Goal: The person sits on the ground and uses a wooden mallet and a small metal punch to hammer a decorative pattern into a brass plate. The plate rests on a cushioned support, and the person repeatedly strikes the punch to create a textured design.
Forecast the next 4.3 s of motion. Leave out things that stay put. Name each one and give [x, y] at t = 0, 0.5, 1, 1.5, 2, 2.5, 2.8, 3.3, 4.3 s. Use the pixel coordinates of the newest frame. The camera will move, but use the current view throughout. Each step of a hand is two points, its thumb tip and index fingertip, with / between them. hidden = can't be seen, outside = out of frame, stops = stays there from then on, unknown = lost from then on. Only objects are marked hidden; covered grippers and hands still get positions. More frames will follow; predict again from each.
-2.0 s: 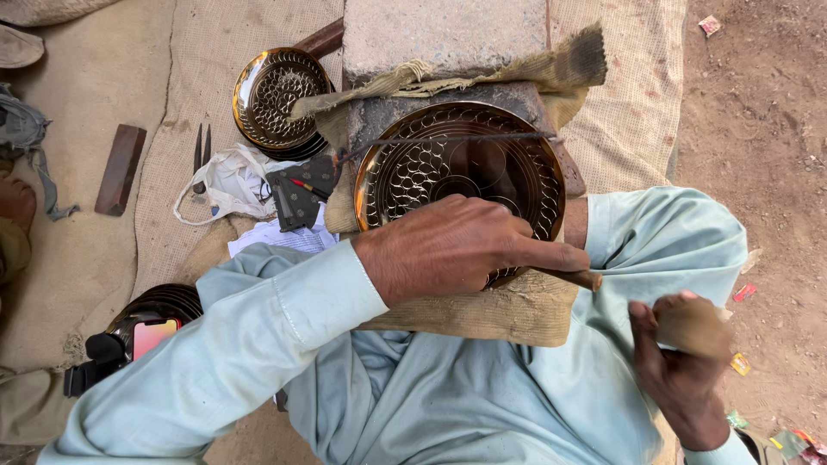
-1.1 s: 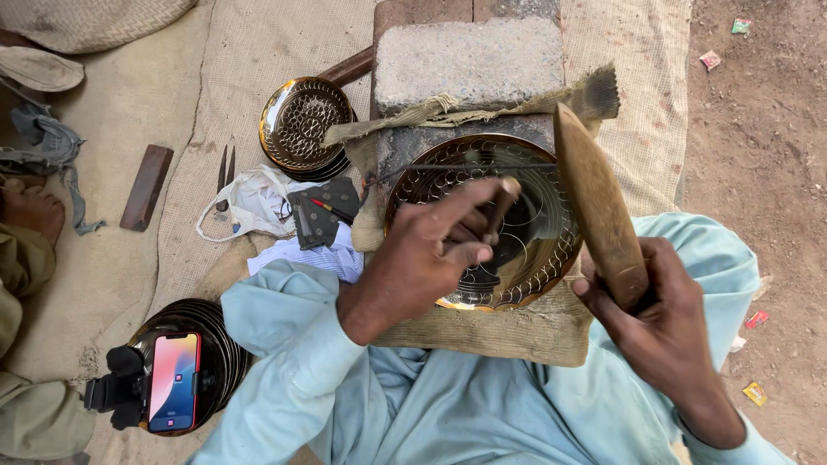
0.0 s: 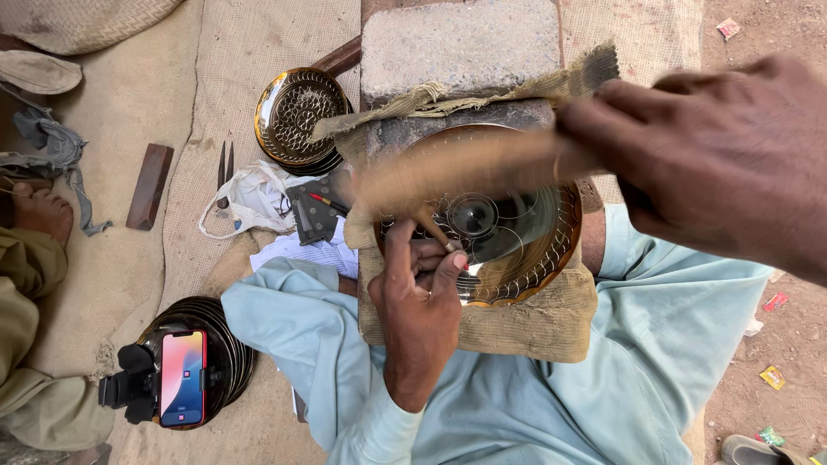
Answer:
wooden mallet: [485, 165] [478, 148] [510, 164] [598, 230] [729, 354] [660, 252] [601, 207] [456, 165] [509, 169]
small metal punch with wooden handle: [435, 230] [439, 226] [458, 223] [510, 243] [559, 294] [502, 227] [496, 234] [419, 239] [455, 226]
left hand: [465, 250]/[427, 214] [466, 249]/[429, 200] [476, 246]/[449, 192] [493, 258]/[532, 204] [492, 284]/[582, 284] [483, 258]/[512, 195] [469, 258]/[504, 199] [455, 261]/[413, 231] [475, 251]/[447, 203]
right hand: [644, 177]/[601, 128] [614, 149]/[595, 87] [626, 182]/[606, 125] [669, 291]/[684, 247] [645, 344]/[693, 317] [655, 293]/[693, 266] [671, 231]/[686, 190] [621, 164]/[573, 118] [672, 176]/[641, 143]

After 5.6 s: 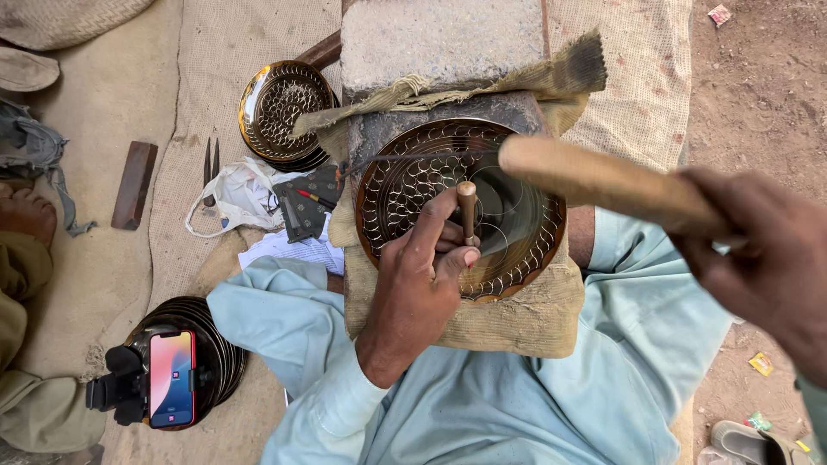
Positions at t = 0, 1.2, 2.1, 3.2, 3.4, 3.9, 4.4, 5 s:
wooden mallet: [618, 185] [461, 182] [492, 190] [705, 281] [726, 207] [515, 168] [548, 161] [700, 313]
small metal punch with wooden handle: [468, 216] [449, 238] [462, 243] [561, 247] [545, 210] [448, 218] [467, 211] [571, 275]
left hand: [472, 249]/[465, 184] [479, 256]/[438, 218] [459, 241]/[400, 197] [493, 241]/[592, 230] [511, 233]/[561, 183] [478, 232]/[433, 194] [486, 219]/[458, 184] [514, 253]/[606, 265]
right hand: [668, 228]/[681, 180] [617, 151]/[553, 93] [674, 164]/[611, 113] [666, 311]/[728, 268] [707, 276]/[758, 206] [681, 167]/[593, 87] [735, 185]/[655, 107] [646, 300]/[720, 278]

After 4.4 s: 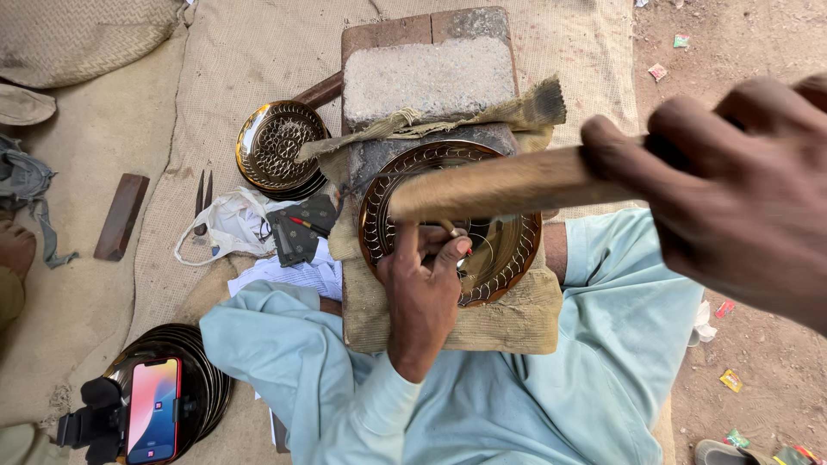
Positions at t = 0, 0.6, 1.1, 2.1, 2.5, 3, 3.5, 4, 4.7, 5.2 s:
wooden mallet: [517, 182] [656, 318] [613, 313] [483, 172] [459, 157] [498, 169] [615, 213] [605, 325] [633, 279] [615, 267]
small metal punch with wooden handle: [451, 230] [543, 279] [537, 285] [429, 231] [449, 215] [466, 217] [510, 231] [543, 298] [557, 265] [543, 254]
left hand: [468, 237]/[443, 207] [493, 264]/[571, 269] [484, 263]/[556, 275] [452, 247]/[416, 211] [464, 245]/[444, 197] [472, 244]/[462, 189] [482, 255]/[522, 203] [487, 275]/[555, 289] [501, 261]/[573, 255] [488, 241]/[561, 241]
right hand: [659, 196]/[592, 137] [611, 310]/[668, 286] [606, 316]/[639, 290] [611, 178]/[526, 132] [586, 180]/[601, 143] [630, 189]/[624, 167] [609, 255]/[631, 236] [583, 320]/[606, 310] [595, 305]/[636, 296] [613, 289]/[645, 270]

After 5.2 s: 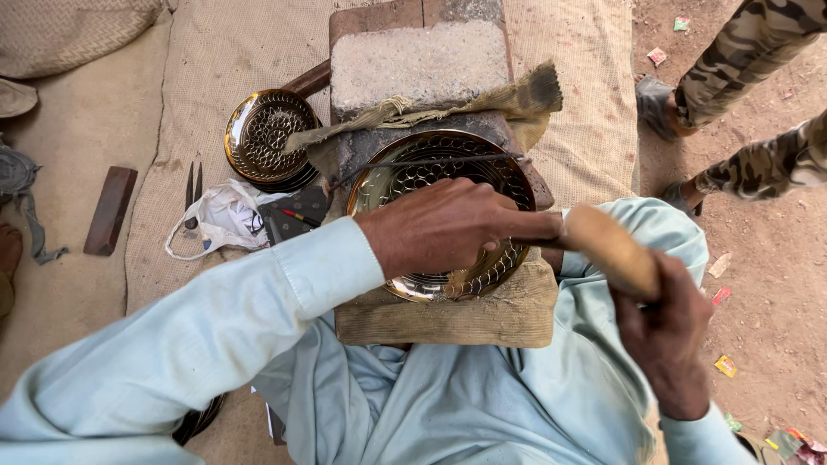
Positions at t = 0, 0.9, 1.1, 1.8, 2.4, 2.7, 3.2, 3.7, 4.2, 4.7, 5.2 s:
wooden mallet: [614, 253] [474, 124] [480, 174] [451, 125] [556, 165] [626, 225] [716, 320] [552, 156] [571, 202] [589, 137] [415, 168]
small metal punch with wooden handle: [540, 240] [444, 194] [447, 216] [440, 196] [485, 202] [536, 216] [550, 264] [387, 217] [463, 212] [462, 204] [399, 222]
left hand: [485, 228]/[559, 227] [462, 224]/[439, 180] [460, 218]/[437, 196] [466, 223]/[436, 180] [479, 221]/[482, 162] [497, 234]/[551, 188] [477, 239]/[577, 257] [409, 239]/[385, 183] [448, 244]/[468, 179] [441, 237]/[458, 178] [432, 240]/[394, 211]
right hand: [611, 276]/[644, 256] [593, 157]/[561, 81] [600, 165]/[574, 118] [599, 128]/[578, 88] [649, 198]/[637, 149] [612, 253]/[635, 240] [621, 271]/[654, 265] [537, 218]/[555, 210] [568, 267]/[590, 231] [594, 190]/[612, 156] [566, 155]/[531, 110]

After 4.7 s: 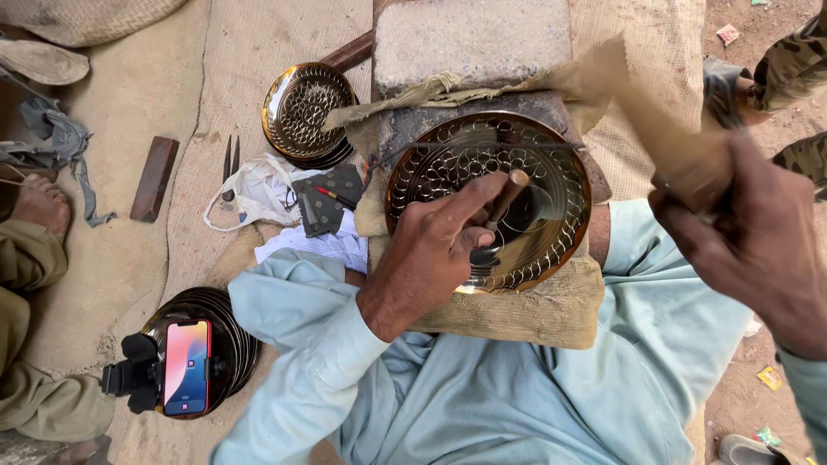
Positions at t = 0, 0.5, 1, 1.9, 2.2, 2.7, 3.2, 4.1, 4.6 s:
wooden mallet: [659, 129] [455, 156] [465, 162] [663, 212] [636, 269] [660, 363] [714, 261] [617, 67] [508, 145]
small metal punch with wooden handle: [505, 199] [434, 215] [439, 216] [538, 216] [548, 247] [564, 304] [568, 220] [485, 187] [465, 196]
left hand: [478, 232]/[504, 171] [469, 236]/[429, 202] [475, 231]/[430, 195] [497, 239]/[540, 191] [507, 253]/[583, 228] [516, 272]/[585, 297] [511, 228]/[598, 196] [481, 218]/[486, 161] [474, 225]/[455, 177]
right hand: [658, 191]/[685, 153] [630, 150]/[594, 96] [618, 146]/[590, 105] [658, 255]/[689, 218] [635, 309]/[673, 282] [613, 323]/[627, 335] [651, 288]/[690, 288] [640, 160]/[672, 77] [642, 161]/[632, 102]

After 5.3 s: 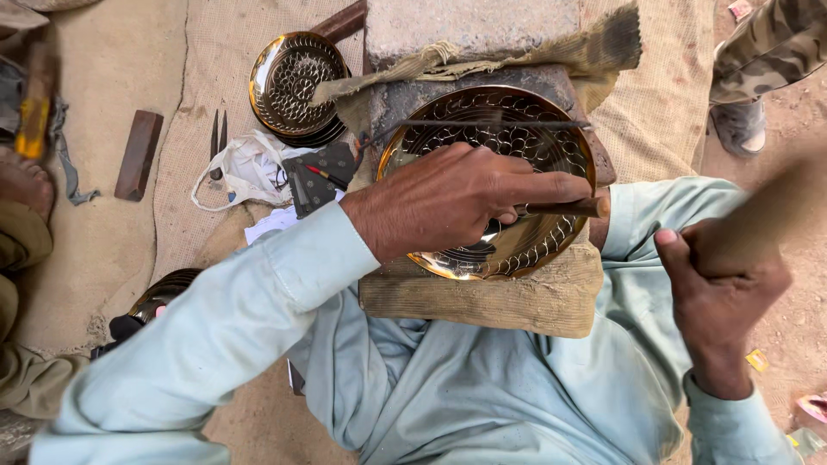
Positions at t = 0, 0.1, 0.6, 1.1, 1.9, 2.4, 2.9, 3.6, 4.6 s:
wooden mallet: [762, 217] [748, 244] [700, 242] [683, 114] [535, 123] [612, 161] [695, 306] [642, 80] [595, 110]
small metal punch with wooden handle: [566, 208] [565, 214] [556, 222] [494, 164] [479, 178] [507, 187] [574, 252] [481, 171] [471, 154]
left hand: [510, 210]/[594, 184] [514, 211]/[603, 192] [485, 210]/[586, 204] [470, 199]/[489, 137] [480, 203]/[468, 149] [472, 203]/[510, 146] [513, 219]/[596, 234] [473, 207]/[474, 143] [470, 195]/[459, 129]
right hand: [659, 232]/[676, 240] [651, 239]/[664, 254] [625, 242]/[643, 261] [633, 166]/[671, 161] [657, 170]/[638, 123] [674, 208]/[681, 185] [640, 270]/[664, 268] [686, 158]/[677, 109] [662, 161]/[681, 124]

